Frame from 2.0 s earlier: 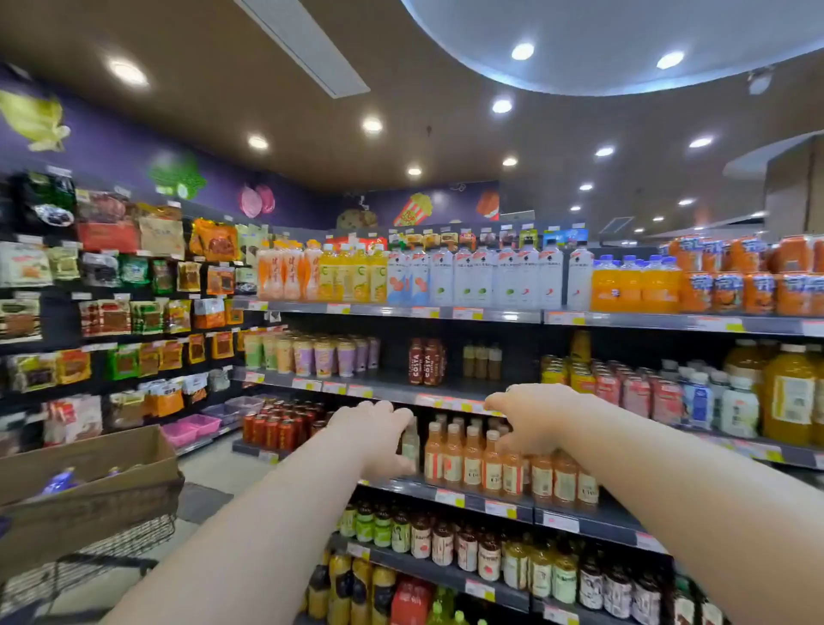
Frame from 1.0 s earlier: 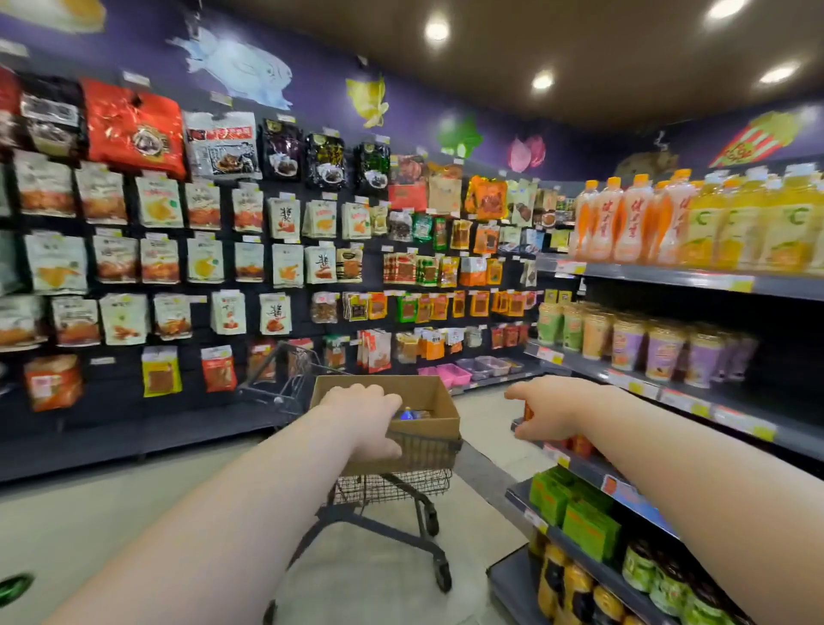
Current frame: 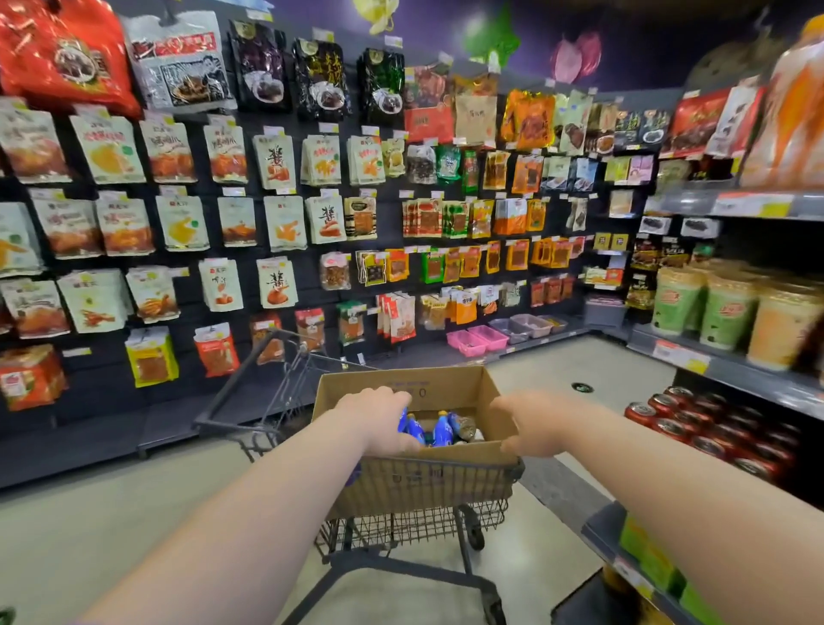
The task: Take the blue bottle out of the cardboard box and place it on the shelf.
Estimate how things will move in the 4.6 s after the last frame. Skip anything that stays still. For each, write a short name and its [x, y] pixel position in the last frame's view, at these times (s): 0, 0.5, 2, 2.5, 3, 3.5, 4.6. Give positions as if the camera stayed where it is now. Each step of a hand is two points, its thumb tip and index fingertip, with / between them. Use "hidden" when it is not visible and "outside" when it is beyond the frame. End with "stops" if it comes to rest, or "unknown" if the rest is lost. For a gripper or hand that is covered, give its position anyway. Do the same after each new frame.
blue iced coffee bottle: [412, 429] [412, 429] [393, 440] [392, 452] [395, 445] [439, 414] [757, 545]
blue iced coffee bottle: [443, 430] [443, 430] [445, 461] [448, 475] [447, 461] [488, 427] outside
left hand: [419, 438]/[410, 392] [404, 404]/[401, 377] [404, 422]/[386, 407] [408, 430]/[390, 422] [409, 424]/[394, 415] [451, 397]/[441, 387] [801, 534]/[791, 483]
right hand: [499, 441]/[489, 403] [460, 403]/[462, 383] [443, 432]/[451, 434] [434, 441]/[448, 447] [430, 432]/[448, 432] [466, 398]/[487, 402] outside

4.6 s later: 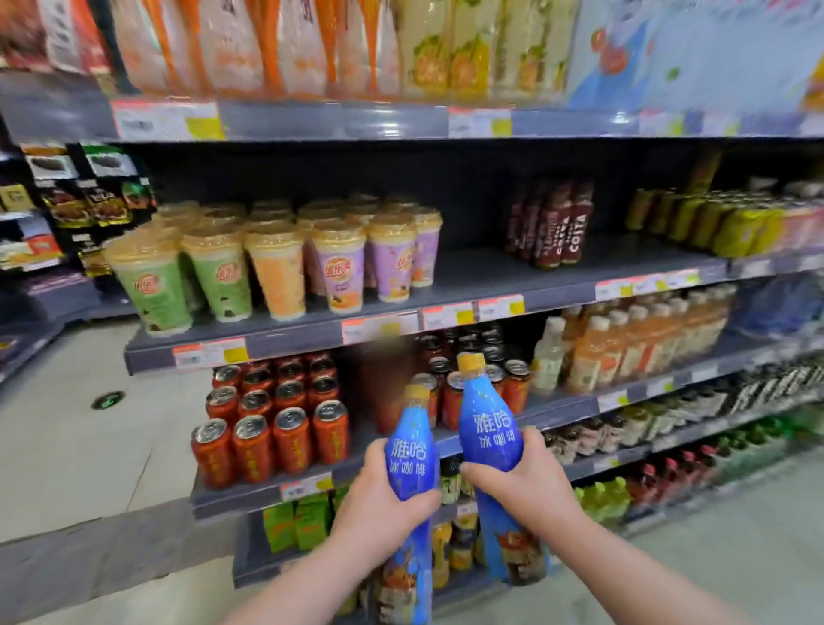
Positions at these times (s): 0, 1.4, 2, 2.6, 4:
blue iced coffee bottle: [408, 509] [458, 267] [487, 246] [453, 225] [444, 214]
blue iced coffee bottle: [497, 470] [494, 223] [479, 213] [478, 221] [470, 210]
left hand: [441, 488]/[403, 442] [482, 250]/[454, 226] [506, 229]/[474, 213] [471, 221]/[437, 203] [467, 247]/[432, 218]
right hand: [459, 464]/[499, 443] [467, 218]/[492, 221] [468, 237]/[480, 217] [476, 242]/[483, 218] [474, 244]/[477, 218]

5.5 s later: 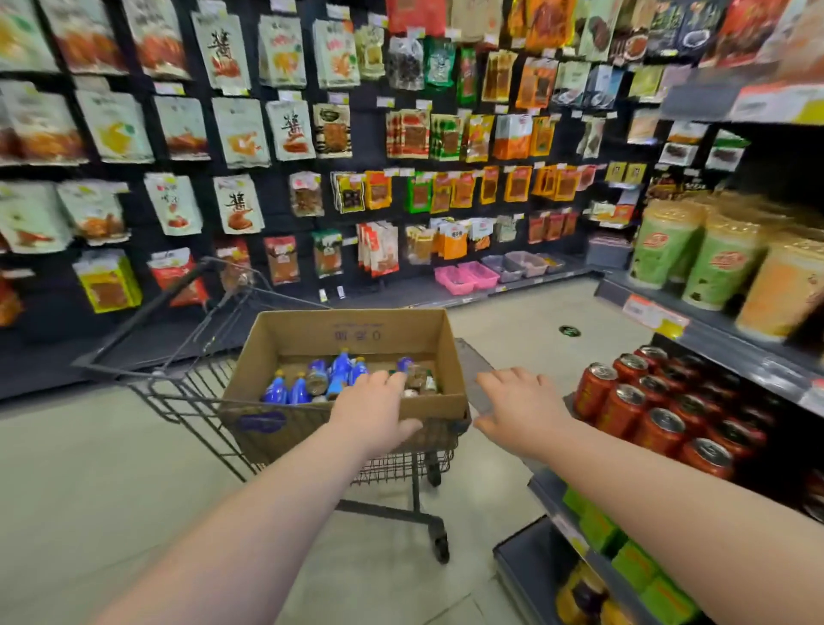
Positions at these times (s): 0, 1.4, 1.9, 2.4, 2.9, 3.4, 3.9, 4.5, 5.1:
blue iced coffee bottle: [318, 376] [318, 376] [318, 376] [318, 385] [318, 384] [313, 382] [320, 381] [353, 339] [458, 357]
blue iced coffee bottle: [358, 371] [358, 371] [358, 371] [358, 381] [359, 380] [364, 368] [367, 367] [390, 331] [488, 375]
left hand: [423, 417]/[404, 372] [317, 346]/[305, 335] [319, 367]/[309, 364] [327, 366]/[309, 378] [333, 363]/[314, 381] [327, 366]/[307, 374] [331, 374]/[314, 371] [361, 335]/[357, 323] [470, 360]/[472, 335]
right hand: [467, 411]/[474, 372] [370, 347]/[377, 341] [361, 374]/[375, 374] [352, 381]/[377, 382] [347, 379]/[370, 383] [353, 378]/[373, 372] [356, 375]/[376, 369] [382, 338]/[403, 332] [480, 374]/[517, 377]

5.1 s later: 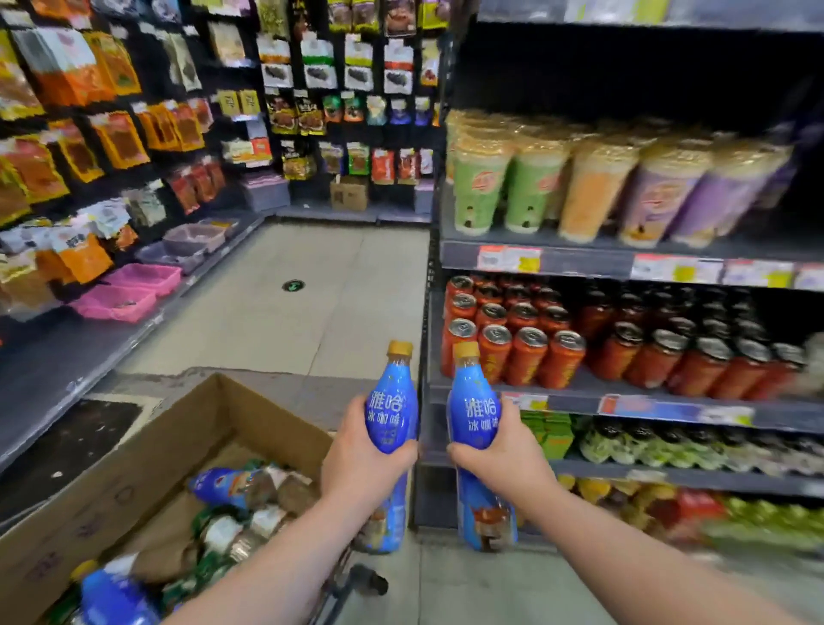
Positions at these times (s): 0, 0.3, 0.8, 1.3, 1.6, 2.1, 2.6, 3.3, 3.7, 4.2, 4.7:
blue iced coffee bottle: [388, 447] [681, 499] outside outside outside outside outside [783, 163] [773, 161] [785, 157] [812, 152]
blue iced coffee bottle: [479, 447] outside outside outside outside outside outside outside [823, 159] outside outside
left hand: [415, 440]/[386, 405] [701, 492]/[673, 447] outside outside outside outside outside [771, 208]/[744, 188] [761, 201]/[732, 185] [776, 200]/[735, 182] [813, 233]/[778, 208]
right hand: [446, 447]/[481, 414] [756, 510]/[799, 487] outside outside outside [821, 163]/outside [805, 199]/[817, 180] [790, 202]/[806, 179] [778, 200]/[794, 175] [790, 199]/[805, 174] [811, 231]/[799, 200]

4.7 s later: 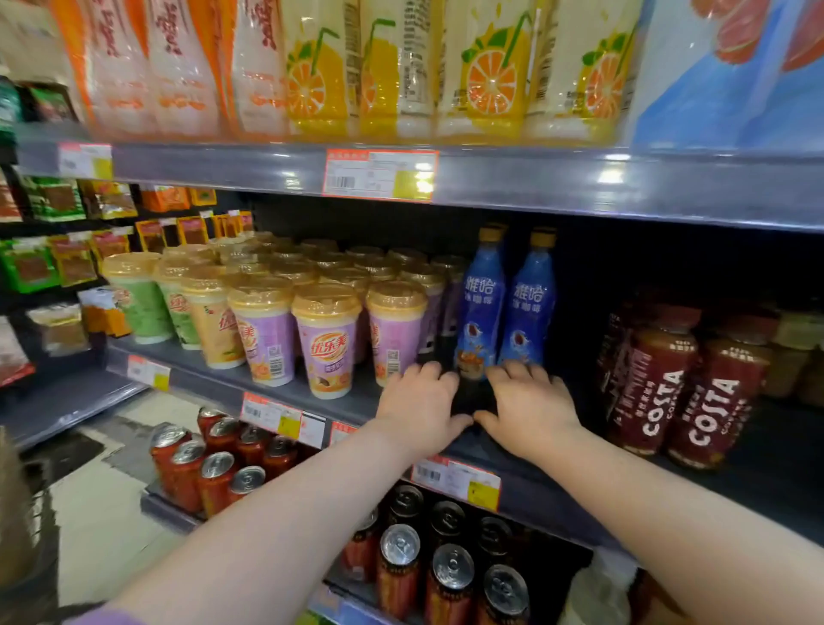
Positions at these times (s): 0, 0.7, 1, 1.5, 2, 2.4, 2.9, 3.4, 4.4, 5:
left hand: [472, 410]/[454, 369] outside outside outside outside outside outside outside outside outside
right hand: [471, 406]/[486, 363] outside/[42, 501] outside outside outside outside outside outside outside outside

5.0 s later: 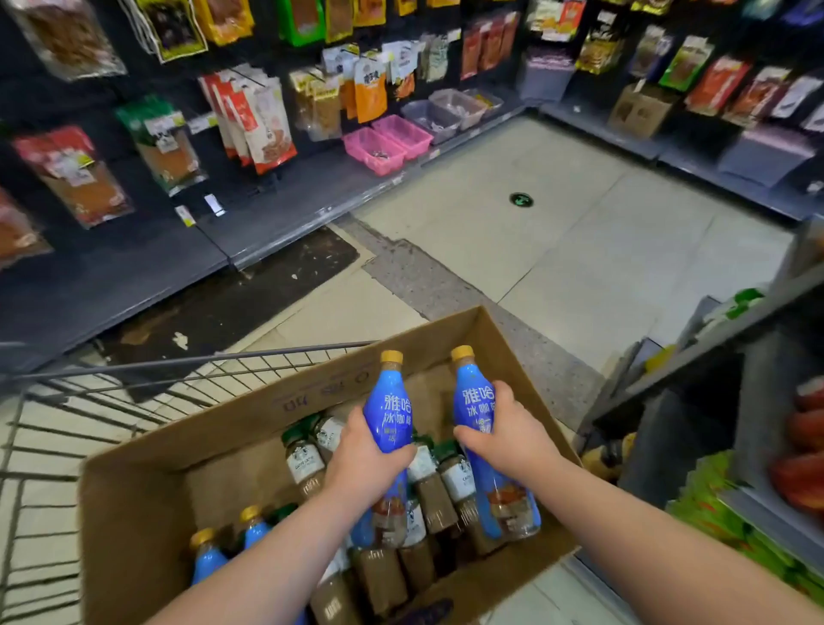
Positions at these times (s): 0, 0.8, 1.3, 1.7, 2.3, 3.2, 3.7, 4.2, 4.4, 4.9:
blue iced coffee bottle: [388, 448] outside hidden hidden hidden hidden hidden hidden hidden hidden
blue iced coffee bottle: [492, 445] outside hidden hidden hidden hidden hidden hidden hidden hidden
left hand: [414, 447]/[380, 415] outside unknown
right hand: [452, 425]/[489, 382] outside unknown

